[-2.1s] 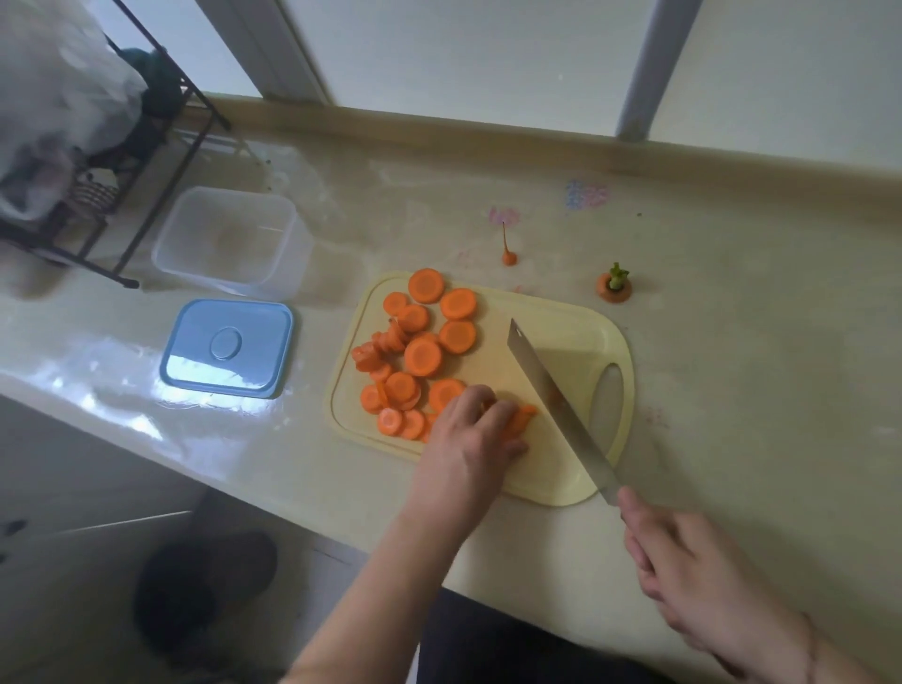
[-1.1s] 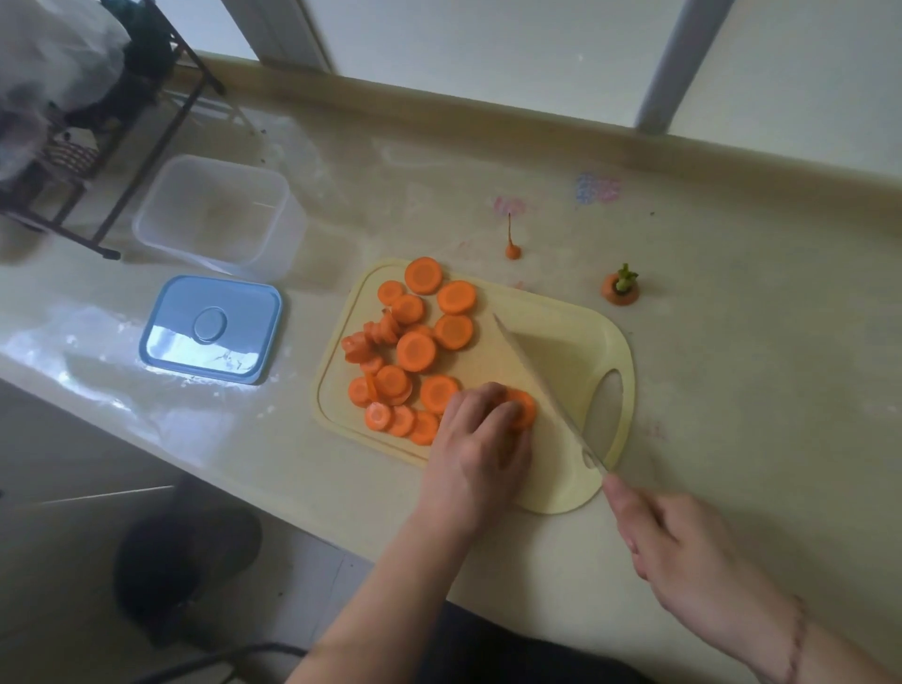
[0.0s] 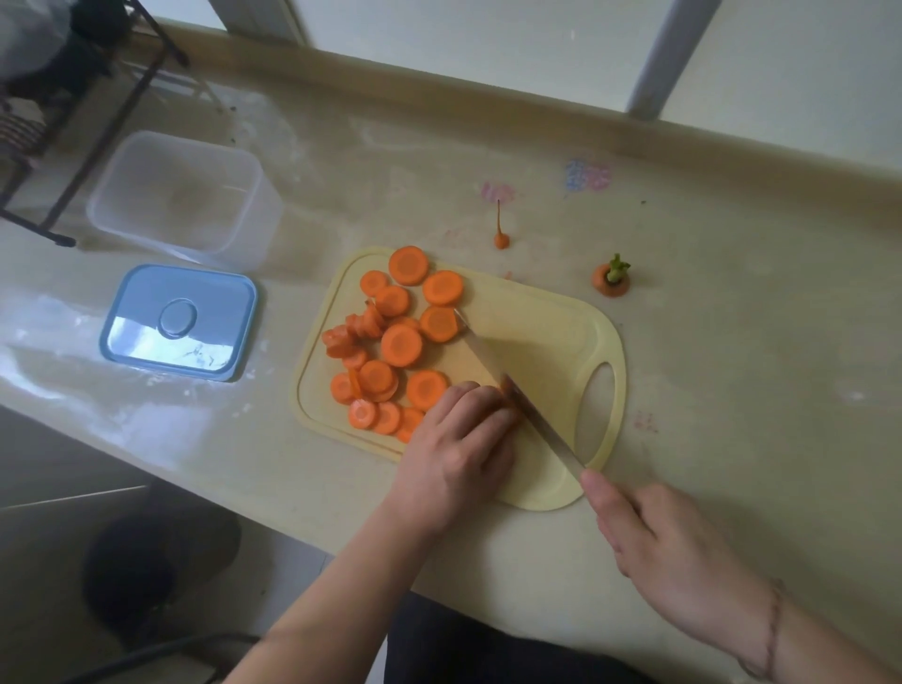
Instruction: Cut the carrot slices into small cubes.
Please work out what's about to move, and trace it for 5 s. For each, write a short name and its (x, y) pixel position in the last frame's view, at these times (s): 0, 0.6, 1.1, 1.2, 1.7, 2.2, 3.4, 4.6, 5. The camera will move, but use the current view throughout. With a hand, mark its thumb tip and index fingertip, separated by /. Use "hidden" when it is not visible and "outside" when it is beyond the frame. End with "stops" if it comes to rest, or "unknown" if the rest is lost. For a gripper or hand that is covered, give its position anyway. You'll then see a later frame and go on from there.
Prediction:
steel cleaver with wooden handle: (545, 430) (540, 446) (551, 475) (540, 462) (556, 498) (561, 433) (586, 398) (645, 366) (646, 384)
carrot slice: (507, 405) (505, 399) (509, 408) (511, 409) (506, 407) hidden (537, 333) stops
left hand: (506, 423)/(508, 406) (501, 422)/(502, 414) (496, 424)/(496, 419) (496, 425)/(497, 421) (424, 435)/(443, 412) (426, 437)/(442, 418) (530, 355)/(521, 346) (515, 302)/(537, 293) (506, 338)/(523, 313)
right hand: (590, 486)/(640, 544) (592, 510)/(636, 565) (614, 548)/(659, 589) (591, 522)/(642, 583) (619, 549)/(682, 605) (612, 471)/(662, 539) (643, 468)/(679, 515) (708, 415)/(684, 506) (721, 453)/(691, 530)

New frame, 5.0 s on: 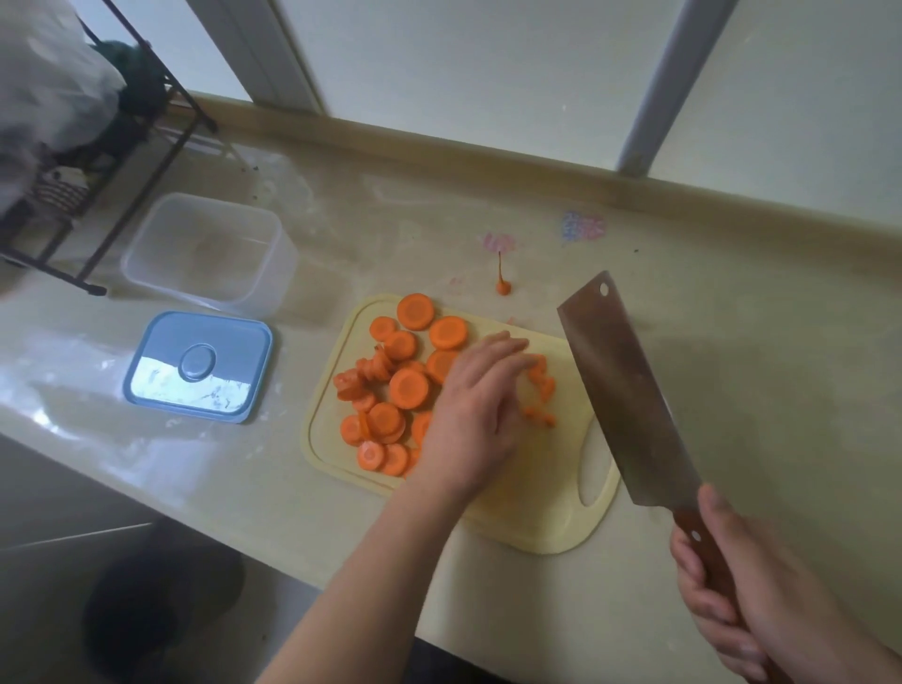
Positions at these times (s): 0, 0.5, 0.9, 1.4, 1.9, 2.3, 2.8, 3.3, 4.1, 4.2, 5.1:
steel cleaver with wooden handle: (641, 430) (604, 471) (582, 464) (564, 491) (567, 506) (549, 480) (565, 514) (560, 507) (530, 481) (539, 493) (541, 511)
carrot slice: (443, 367) (457, 374) (478, 441) (510, 452) (513, 451) (507, 448) (500, 445) (503, 451) (516, 451) stops
left hand: (508, 382)/(524, 358) (471, 386)/(445, 349) (489, 458)/(470, 418) (513, 467)/(506, 449) (507, 475)/(513, 457) (508, 466)/(513, 452) (502, 470)/(505, 457) (500, 470)/(499, 466) (496, 468)/(500, 464) (497, 467)/(499, 465) (487, 474)/(489, 474)
right hand: (711, 501)/(692, 576) (674, 548)/(683, 608) (637, 493)/(675, 558) (607, 548)/(664, 603) (625, 587)/(669, 613) (594, 528)/(655, 585) (620, 563)/(676, 624) (617, 572)/(674, 624) (575, 545)/(630, 605) (589, 557)/(645, 612) (590, 589)/(649, 635)

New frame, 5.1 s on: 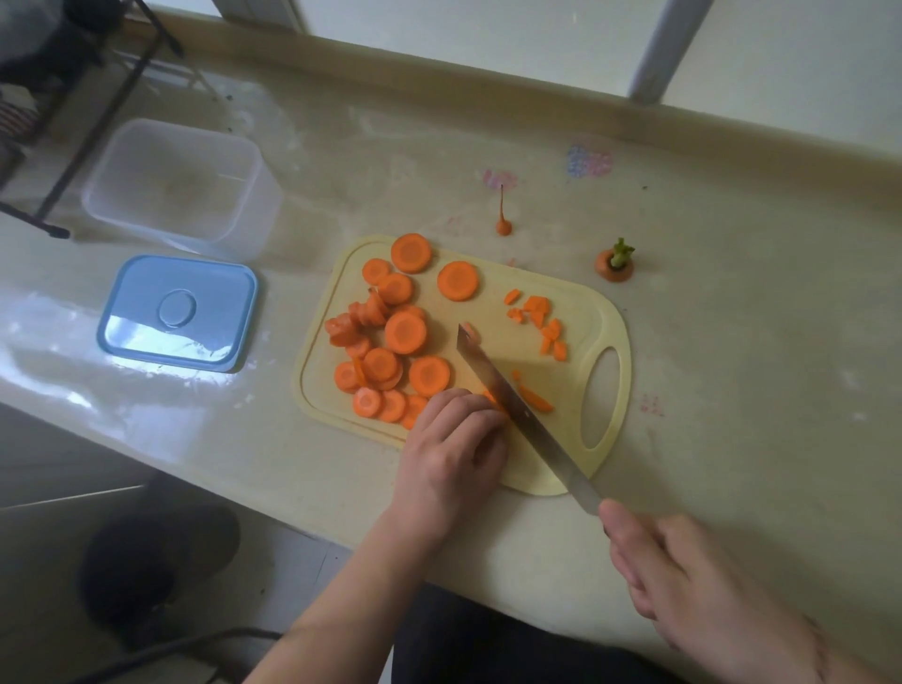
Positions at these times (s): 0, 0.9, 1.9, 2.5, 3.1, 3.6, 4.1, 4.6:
steel cleaver with wooden handle: (548, 448) (597, 431) (622, 423) (624, 427) (627, 423) (631, 422) stops
left hand: (489, 418)/(491, 419) (490, 403)/(495, 401) (489, 353)/(508, 330) (508, 409)/(515, 402) (491, 369)/(505, 371) (505, 388)/(510, 385) (525, 403)/(524, 378) (502, 372)/(511, 361)
right hand: (605, 518)/(656, 565) (663, 505)/(691, 568) (690, 495)/(701, 563) (695, 502)/(694, 568) (696, 496)/(695, 561) (701, 497)/(698, 559) (702, 491)/(701, 556) (693, 486)/(699, 557)

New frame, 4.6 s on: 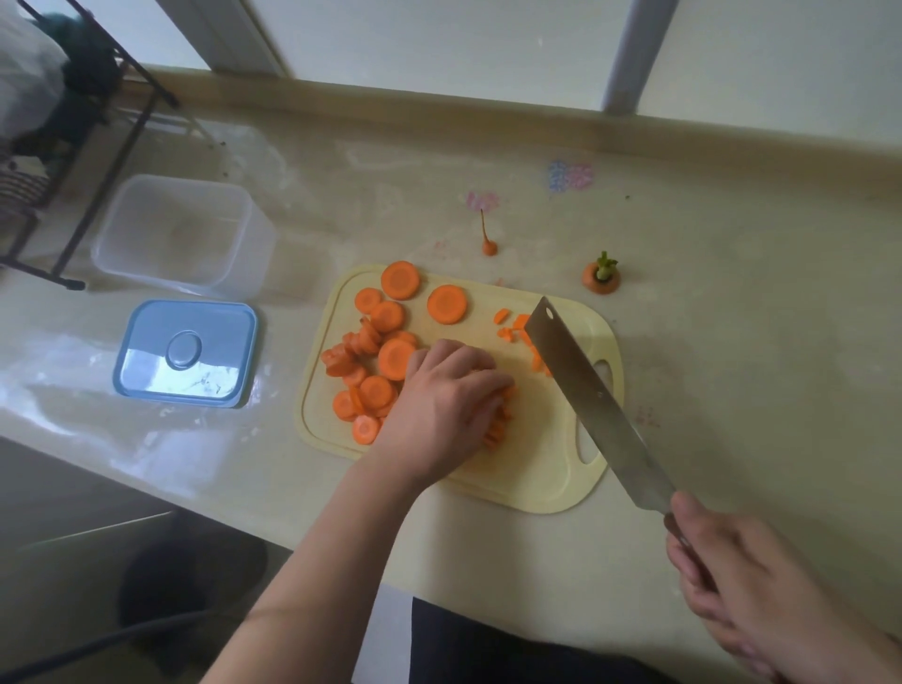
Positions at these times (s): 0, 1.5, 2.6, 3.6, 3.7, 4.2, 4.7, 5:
steel cleaver with wooden handle: (619, 439) (571, 425) (570, 463) (556, 461) (536, 442) (554, 460) (529, 435) (536, 460)
carrot slice: (499, 420) (503, 418) (511, 410) (507, 413) (508, 414) (507, 416) (510, 403) (499, 424)
left hand: (494, 392)/(503, 380) (520, 449)/(495, 406) (507, 427)/(508, 417) (506, 430)/(504, 424) (505, 428)/(505, 424) (503, 433)/(498, 431) (499, 432)/(497, 434) (492, 439)/(488, 434)
right hand: (673, 508)/(694, 575) (622, 489)/(669, 542) (632, 535)/(687, 570) (612, 516)/(669, 569) (590, 494)/(644, 554) (610, 522)/(677, 575) (572, 487)/(623, 552) (588, 531)/(646, 575)

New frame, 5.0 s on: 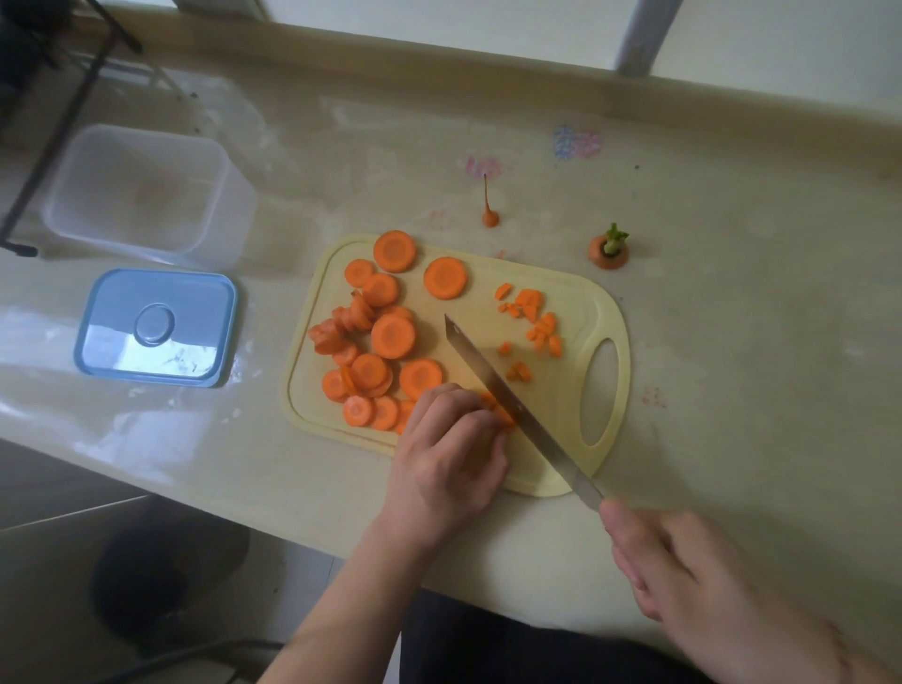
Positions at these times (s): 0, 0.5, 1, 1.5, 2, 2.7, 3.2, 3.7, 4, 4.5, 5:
steel cleaver with wooden handle: (547, 443) (547, 463) (529, 431) (550, 383) (560, 333) (586, 373) (568, 397) (585, 456) (599, 431) (572, 333) (565, 430)
carrot slice: (500, 405) (508, 395) (515, 373) (537, 338) (546, 305) (546, 305) (550, 321) (533, 321) stops
carrot slice: (445, 276) (445, 276) (445, 276) (445, 276) (445, 276) (445, 276) (445, 276) (445, 253) (396, 309) (507, 395) (508, 392)
left hand: (494, 421)/(490, 415) (491, 420)/(494, 416) (491, 419)/(492, 417) (489, 386)/(500, 385) (501, 339)/(508, 333) (524, 322)/(489, 335) (540, 310)/(527, 287) (450, 269)/(454, 221) (413, 323)/(386, 278) (520, 409)/(497, 376) (508, 414)/(510, 394)
right hand: (612, 520)/(659, 561) (614, 523)/(654, 578) (588, 487)/(631, 556) (600, 397)/(661, 476) (610, 362)/(649, 436) (647, 434)/(678, 445) (663, 488)/(638, 435) (692, 529)/(695, 522) (656, 425)/(734, 476) (630, 334)/(682, 395) (615, 493)/(664, 528)

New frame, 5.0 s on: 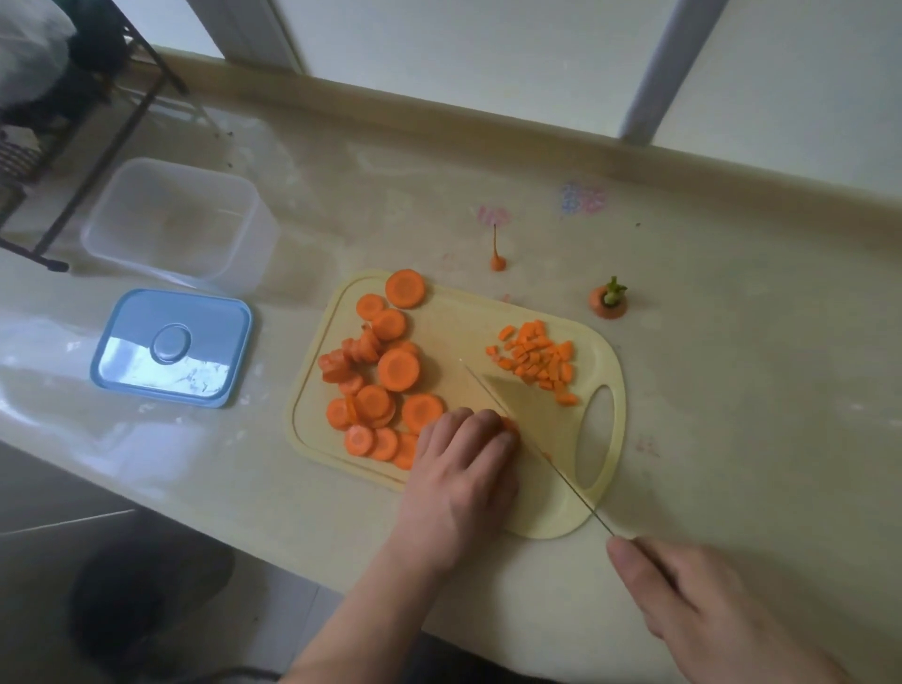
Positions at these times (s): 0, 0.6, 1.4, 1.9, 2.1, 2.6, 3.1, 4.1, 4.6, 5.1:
steel cleaver with wooden handle: (560, 474) (543, 461) (538, 469) (533, 481) (526, 471) (535, 504) (562, 496) (595, 558) (665, 567) (668, 538)
left hand: (505, 453)/(508, 434) (501, 448)/(509, 436) (493, 456)/(499, 443) (490, 456)/(495, 450) (490, 456)/(490, 454) (490, 460)/(489, 455) (484, 459)/(484, 457) (506, 408)/(514, 409) (460, 427)/(503, 390) (485, 452)/(509, 412)
right hand: (605, 540)/(653, 580) (598, 523)/(652, 577) (590, 534)/(640, 590) (591, 550)/(625, 607) (571, 536)/(621, 594) (589, 562)/(613, 619) (632, 600)/(656, 607) outside/(693, 620) (729, 656)/(748, 645) (776, 615)/(848, 681)

